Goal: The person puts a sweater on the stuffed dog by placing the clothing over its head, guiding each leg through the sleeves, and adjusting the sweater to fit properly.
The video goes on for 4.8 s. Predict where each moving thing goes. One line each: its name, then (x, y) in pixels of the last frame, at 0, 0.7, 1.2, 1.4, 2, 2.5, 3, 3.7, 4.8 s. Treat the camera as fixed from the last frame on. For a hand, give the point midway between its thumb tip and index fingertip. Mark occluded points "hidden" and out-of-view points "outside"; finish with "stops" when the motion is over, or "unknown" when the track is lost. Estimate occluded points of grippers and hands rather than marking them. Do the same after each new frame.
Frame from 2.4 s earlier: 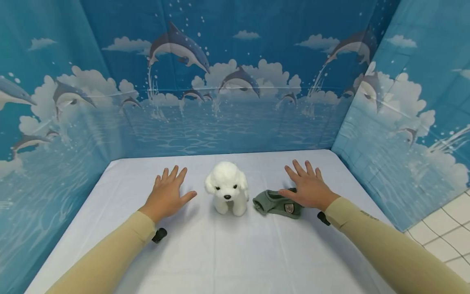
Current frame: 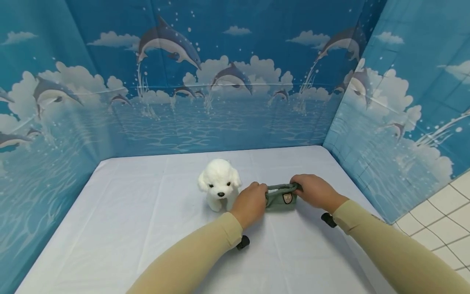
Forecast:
small green sweater: (281, 197) (258, 165) (229, 164) (224, 167) (219, 169) (218, 174) (219, 181) (222, 183) (223, 187)
left hand: (273, 195) (249, 167) (219, 164) (215, 167) (216, 167) (214, 169) (217, 178) (222, 177) (221, 177)
right hand: (299, 191) (282, 161) (254, 159) (249, 161) (238, 163) (236, 167) (236, 174) (237, 173) (239, 169)

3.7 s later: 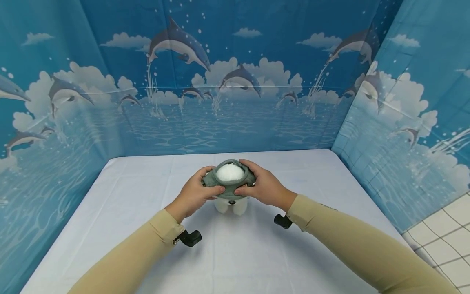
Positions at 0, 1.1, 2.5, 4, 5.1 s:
small green sweater: (229, 185) (229, 189) (229, 194) (231, 199) (231, 198)

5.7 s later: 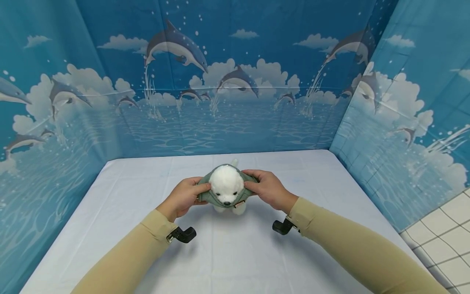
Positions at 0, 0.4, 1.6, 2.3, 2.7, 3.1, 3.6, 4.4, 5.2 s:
small green sweater: (228, 198) (228, 199) (229, 198) (230, 194) (230, 193) (230, 194) (230, 194) (248, 189) (249, 189)
left hand: (220, 183) (220, 186) (218, 188) (213, 184) (211, 186) (211, 187) (211, 190) (221, 167) (240, 179)
right hand: (249, 178) (248, 181) (251, 185) (256, 181) (260, 182) (261, 184) (262, 187) (260, 179) (259, 180)

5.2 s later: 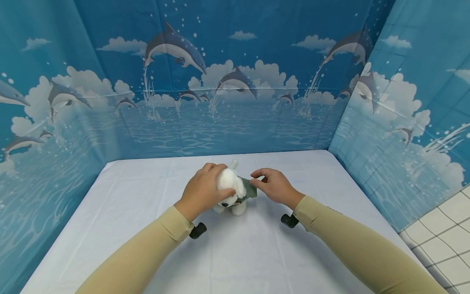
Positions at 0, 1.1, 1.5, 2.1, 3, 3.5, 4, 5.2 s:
white stuffed dog: (230, 189) (227, 190) (225, 192) (223, 195) (219, 202) (224, 202) stops
small green sweater: (248, 189) (241, 189) (237, 190) (227, 194) (219, 198) (218, 199) (219, 201) (218, 203)
left hand: (238, 179) (229, 180) (223, 183) (207, 182) (204, 188) (230, 187) (226, 195) (228, 202)
right hand: (258, 180) (255, 182) (255, 182) (256, 179) (250, 202) (245, 207) (243, 208) (234, 201)

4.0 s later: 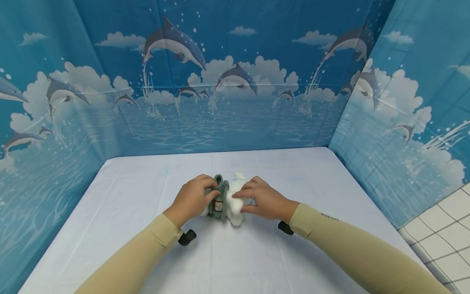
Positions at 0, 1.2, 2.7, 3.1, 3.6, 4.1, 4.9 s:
right hand: (244, 205) (234, 199) (232, 197) (237, 192) (239, 197) (237, 189) (247, 199)

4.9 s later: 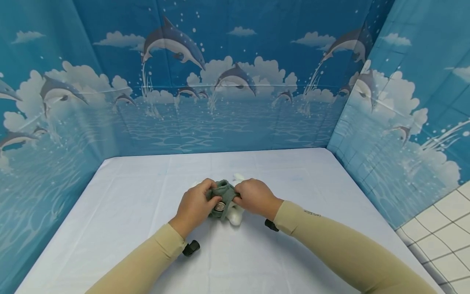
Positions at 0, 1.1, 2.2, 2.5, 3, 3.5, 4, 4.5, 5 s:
right hand: (246, 200) (231, 191) (235, 192) (235, 188) (234, 181) (233, 181) (232, 184) (232, 183) (228, 193)

